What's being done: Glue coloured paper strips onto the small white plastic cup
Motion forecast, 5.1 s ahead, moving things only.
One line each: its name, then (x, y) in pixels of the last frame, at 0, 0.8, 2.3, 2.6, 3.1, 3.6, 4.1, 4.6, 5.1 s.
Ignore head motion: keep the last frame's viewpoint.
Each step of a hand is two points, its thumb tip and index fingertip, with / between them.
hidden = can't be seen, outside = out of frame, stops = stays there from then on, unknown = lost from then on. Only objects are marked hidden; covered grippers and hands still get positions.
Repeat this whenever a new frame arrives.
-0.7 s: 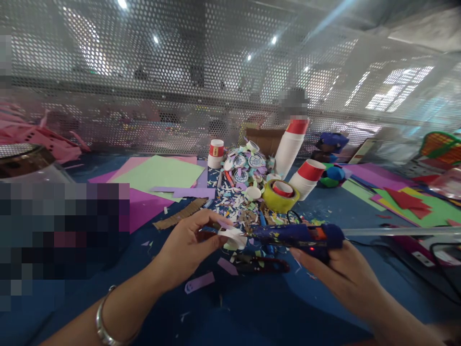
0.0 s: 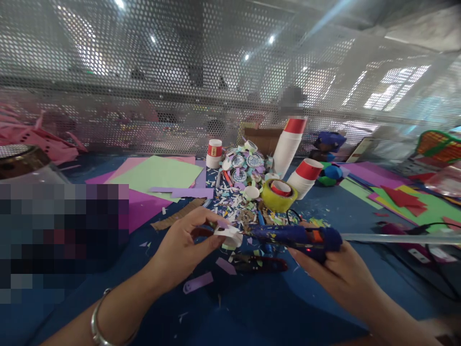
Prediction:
small white cup with purple strap: (230, 236) (230, 231) (230, 235) (230, 235) (222, 222) (225, 224) (222, 224) (219, 221) (219, 222)
blue hot glue gun: (300, 237) (312, 240) (311, 241) (312, 241) (317, 186) (316, 178) (302, 190) (303, 196) (303, 196)
left hand: (225, 236)/(228, 228) (227, 233)/(221, 222) (227, 233)/(223, 224) (227, 235)/(223, 225) (217, 220)/(210, 215) (220, 220)/(215, 215) (216, 219)/(210, 219) (213, 217)/(209, 213) (213, 217)/(209, 214)
right hand: (292, 247)/(292, 259) (295, 249)/(291, 258) (300, 249)/(303, 263) (300, 247)/(307, 265) (309, 199)/(325, 208) (306, 186)/(322, 195) (304, 192)/(314, 194) (244, 238)/(244, 241) (235, 247)/(230, 244)

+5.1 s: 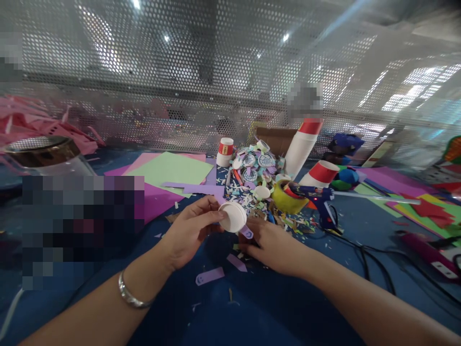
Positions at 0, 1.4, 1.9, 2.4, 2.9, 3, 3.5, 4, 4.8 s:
small white cup with purple strap: (233, 217) (237, 257) (237, 260) (239, 257) (240, 259) (240, 259) (240, 241) (238, 236) (235, 231)
light green paper strip: hidden (246, 247) (247, 249) (249, 248) (249, 252) (249, 252) (247, 227) (245, 222) (242, 215)
left hand: (227, 212)/(223, 209) (234, 251)/(241, 241) (236, 253)/(241, 242) (234, 251)/(239, 239) (236, 252)/(240, 240) (237, 252)/(239, 241) (235, 240)/(236, 228) (235, 234)/(234, 223) (231, 227)/(231, 216)
right hand: (245, 244)/(240, 240) (252, 254)/(250, 254) (251, 254)/(251, 255) (254, 250)/(250, 247) (254, 252)/(250, 252) (255, 252)/(251, 253) (266, 231)/(264, 234) (271, 243)/(269, 246) (257, 240)/(254, 244)

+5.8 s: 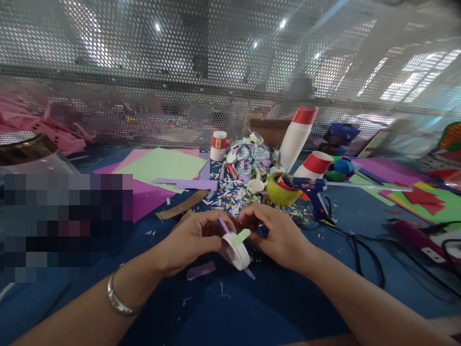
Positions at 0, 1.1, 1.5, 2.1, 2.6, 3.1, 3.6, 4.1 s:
small white cup with purple strap: (236, 251) (232, 242) (227, 236) (228, 243) (229, 245) (229, 245) (231, 224) (237, 224)
light green paper strip: (242, 236) (236, 225) (234, 220) (238, 226) (238, 228) (239, 228) (229, 207) (230, 209)
light green paper strip: hidden hidden (244, 242) (243, 246) (242, 247) (242, 247) (244, 211) (244, 207)
left hand: (230, 249)/(233, 236) (225, 242)/(228, 227) (221, 236)/(224, 222) (223, 242)/(226, 227) (224, 244)/(229, 230) (225, 244)/(228, 229) (231, 228)/(219, 216) (238, 238)/(222, 223)
right hand: (245, 232)/(242, 227) (249, 227)/(248, 229) (249, 241)/(251, 243) (247, 250)/(248, 247) (248, 249)/(248, 244) (246, 249)/(246, 243) (257, 211)/(256, 207) (253, 219)/(250, 218)

